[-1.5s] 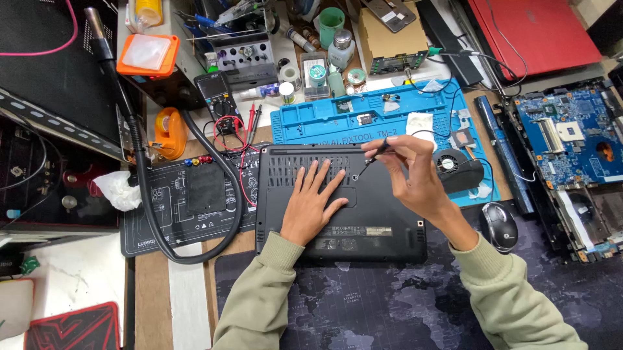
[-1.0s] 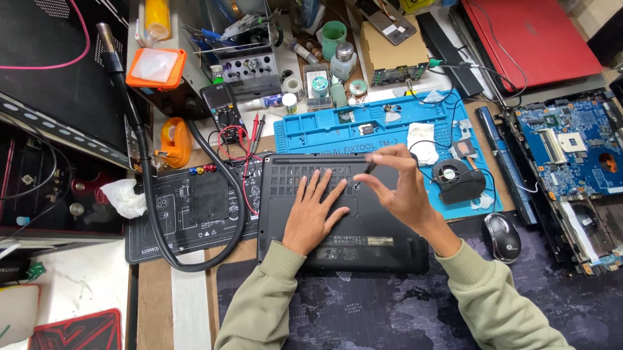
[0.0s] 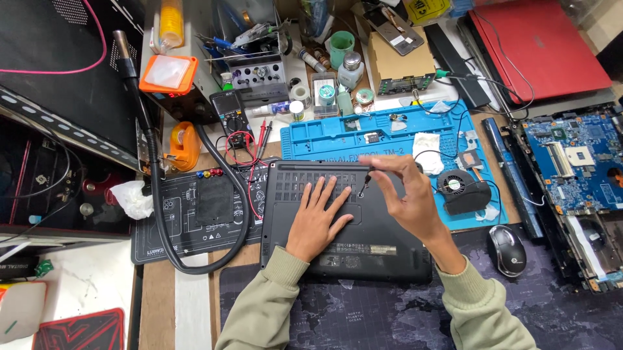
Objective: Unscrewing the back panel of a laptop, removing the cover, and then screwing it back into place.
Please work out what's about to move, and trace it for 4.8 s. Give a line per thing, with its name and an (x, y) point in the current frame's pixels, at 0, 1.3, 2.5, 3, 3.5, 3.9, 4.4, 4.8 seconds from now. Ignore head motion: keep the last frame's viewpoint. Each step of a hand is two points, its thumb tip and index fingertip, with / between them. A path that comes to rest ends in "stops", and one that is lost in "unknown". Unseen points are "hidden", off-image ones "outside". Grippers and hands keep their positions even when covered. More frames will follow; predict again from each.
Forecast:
dark-handled screwdriver: (368, 179) (373, 178) (371, 179) (366, 180) (367, 176) (393, 176) (376, 183) (376, 183)
left hand: (352, 215)/(350, 188) (351, 215)/(350, 188) (352, 216)/(350, 188) (352, 216)/(350, 188) (352, 222)/(349, 192) (351, 238)/(350, 207) (302, 175)/(303, 172) (292, 146)/(290, 145)
right hand: (370, 174)/(372, 165) (376, 177)/(388, 168) (374, 171)/(386, 163) (371, 172)/(377, 163) (366, 172)/(379, 150) (385, 174)/(373, 161) (363, 187)/(360, 178) (365, 186)/(362, 179)

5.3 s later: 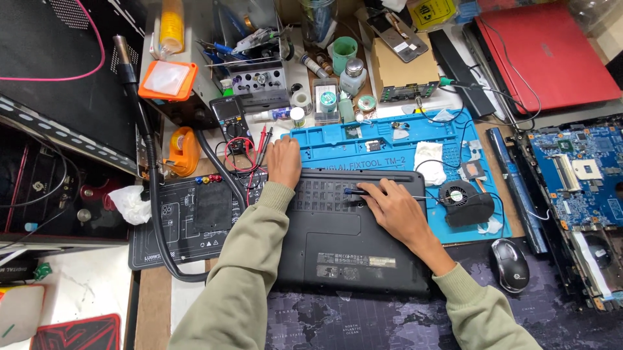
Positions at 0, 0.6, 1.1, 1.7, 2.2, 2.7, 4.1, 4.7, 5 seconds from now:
dark-handled screwdriver: (376, 193) (376, 192) (401, 182) (377, 172) stops
left hand: (292, 151)/(294, 150) (315, 185)/(315, 185) (315, 192)/(318, 190) (321, 190)/(324, 188) (323, 191)/(326, 190) stops
right hand: (365, 196)/(362, 188) (369, 193)/(362, 187) (396, 179)/(391, 179) (395, 169)/(398, 161) stops

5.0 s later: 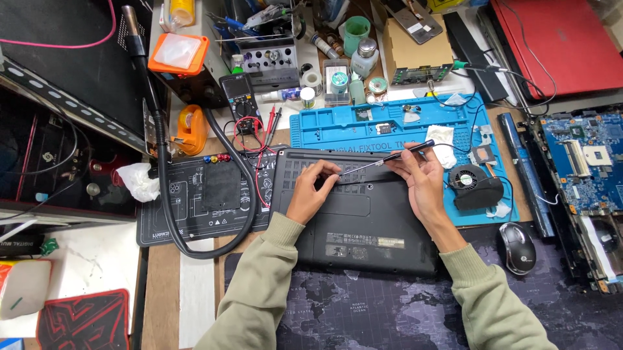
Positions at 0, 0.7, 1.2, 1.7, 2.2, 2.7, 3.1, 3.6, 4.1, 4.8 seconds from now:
dark-handled screwdriver: (388, 158) (389, 159) (387, 159) (385, 160) (390, 157) (366, 183) (324, 185) (317, 180) (324, 180) (319, 182)
left hand: (337, 175)/(340, 171) (339, 176)/(342, 171) (341, 181)/(345, 169) (271, 170)/(273, 158) (288, 189)/(280, 168) (302, 199)/(287, 169) stops
right hand: (405, 152)/(407, 144) (406, 153)/(407, 145) (404, 153)/(406, 146) (404, 152)/(406, 145) (411, 151)/(418, 140) (365, 185)/(385, 164) (329, 184)/(329, 168) (315, 184)/(317, 164) (325, 176)/(332, 163) (322, 178)/(321, 170)

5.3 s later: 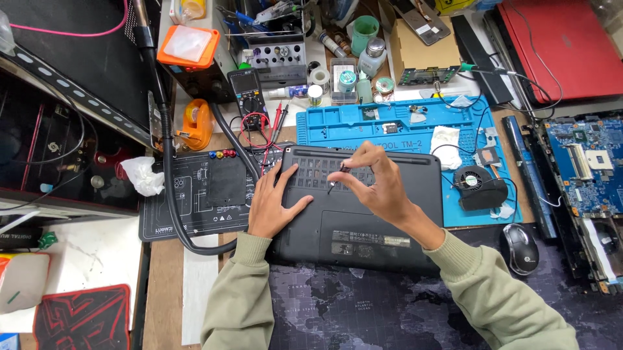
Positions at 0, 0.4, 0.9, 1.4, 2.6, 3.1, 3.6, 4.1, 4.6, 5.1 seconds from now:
dark-handled screwdriver: (337, 177) (337, 177) (330, 174) (334, 182) (425, 188) (423, 185) (431, 184) (442, 210) (441, 203) (432, 178)
left hand: (311, 198)/(296, 167) (311, 199)/(297, 166) (312, 199)/(296, 167) (312, 196)/(315, 171) (372, 222)/(375, 204) (374, 226)/(375, 204) (364, 234)/(367, 215) (299, 219)/(297, 200) (296, 215)/(294, 199) (298, 229)/(300, 216)
right hand: (339, 175)/(349, 165) (336, 180)/(345, 168) (331, 177)/(334, 168) (337, 182)/(347, 167) (424, 166)/(419, 156) (419, 168)/(409, 164) (432, 164)/(420, 182) (445, 192)/(434, 206) (443, 175)/(432, 190) (434, 149)/(422, 162)

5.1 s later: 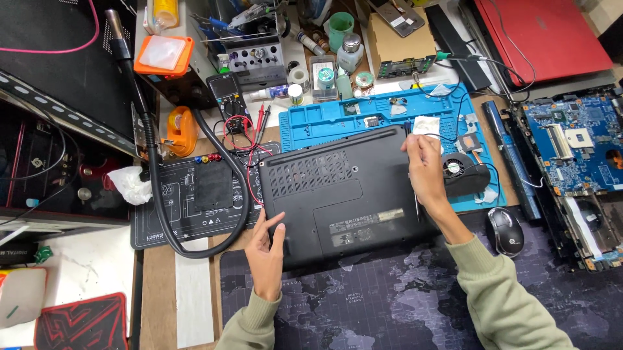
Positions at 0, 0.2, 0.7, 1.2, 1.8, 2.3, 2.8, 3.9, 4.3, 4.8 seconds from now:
dark-handled screwdriver: (412, 167) (406, 164) (404, 164) (385, 167) (384, 164) (388, 160) (392, 157) (355, 113) (371, 125) (462, 162)
left hand: (281, 226)/(283, 214) (280, 230)/(283, 218) (289, 230)/(290, 211) (287, 167)/(292, 160) (299, 131)/(299, 128) (303, 132)/(301, 131) (309, 137)/(307, 137) (331, 176)/(336, 174) (329, 176)/(335, 173) (332, 178)/(338, 178)
right hand: (411, 138)/(402, 152) (404, 133)/(397, 150) (403, 130)/(390, 147) (400, 142)/(389, 149) (397, 142)/(387, 149) (406, 137)/(394, 145) (411, 136)/(399, 141) (354, 109)/(351, 98) (375, 119)/(376, 108) (465, 156)/(467, 148)

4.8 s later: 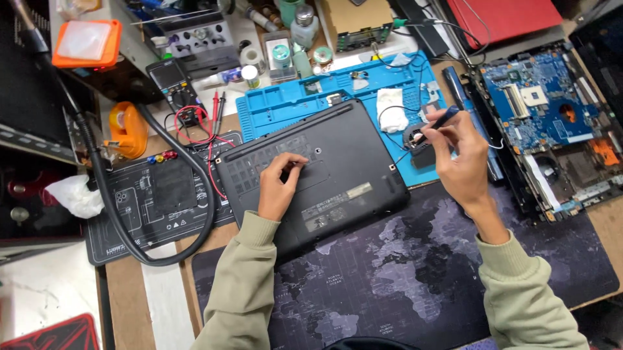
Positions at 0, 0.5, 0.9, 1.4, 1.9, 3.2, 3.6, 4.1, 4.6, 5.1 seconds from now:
black laptop: (311, 180) (311, 180) (315, 183) (311, 183) (308, 186) (324, 207) (310, 196) stops
dark-handled screwdriver: (428, 132) (439, 141) (367, 240) (371, 255) (366, 262) (310, 118) (286, 120) (288, 140) (285, 103) (340, 118)
left hand: (300, 163)/(307, 162) (299, 162)/(305, 153) (282, 130)/(277, 140) (292, 120)/(285, 128) (270, 112)/(274, 120) (302, 266)/(305, 288) (308, 253)/(306, 269) (318, 255)/(312, 265) (260, 208)/(272, 232) (278, 146)/(274, 149)
right hand: (430, 125)/(432, 117) (429, 144)/(428, 139) (353, 243)/(351, 250) (347, 241)/(335, 245) (345, 251)/(330, 250) (300, 142)/(330, 137) (280, 143)/(287, 139) (284, 146)/(286, 139) (286, 107)/(277, 96) (353, 110)/(361, 102)

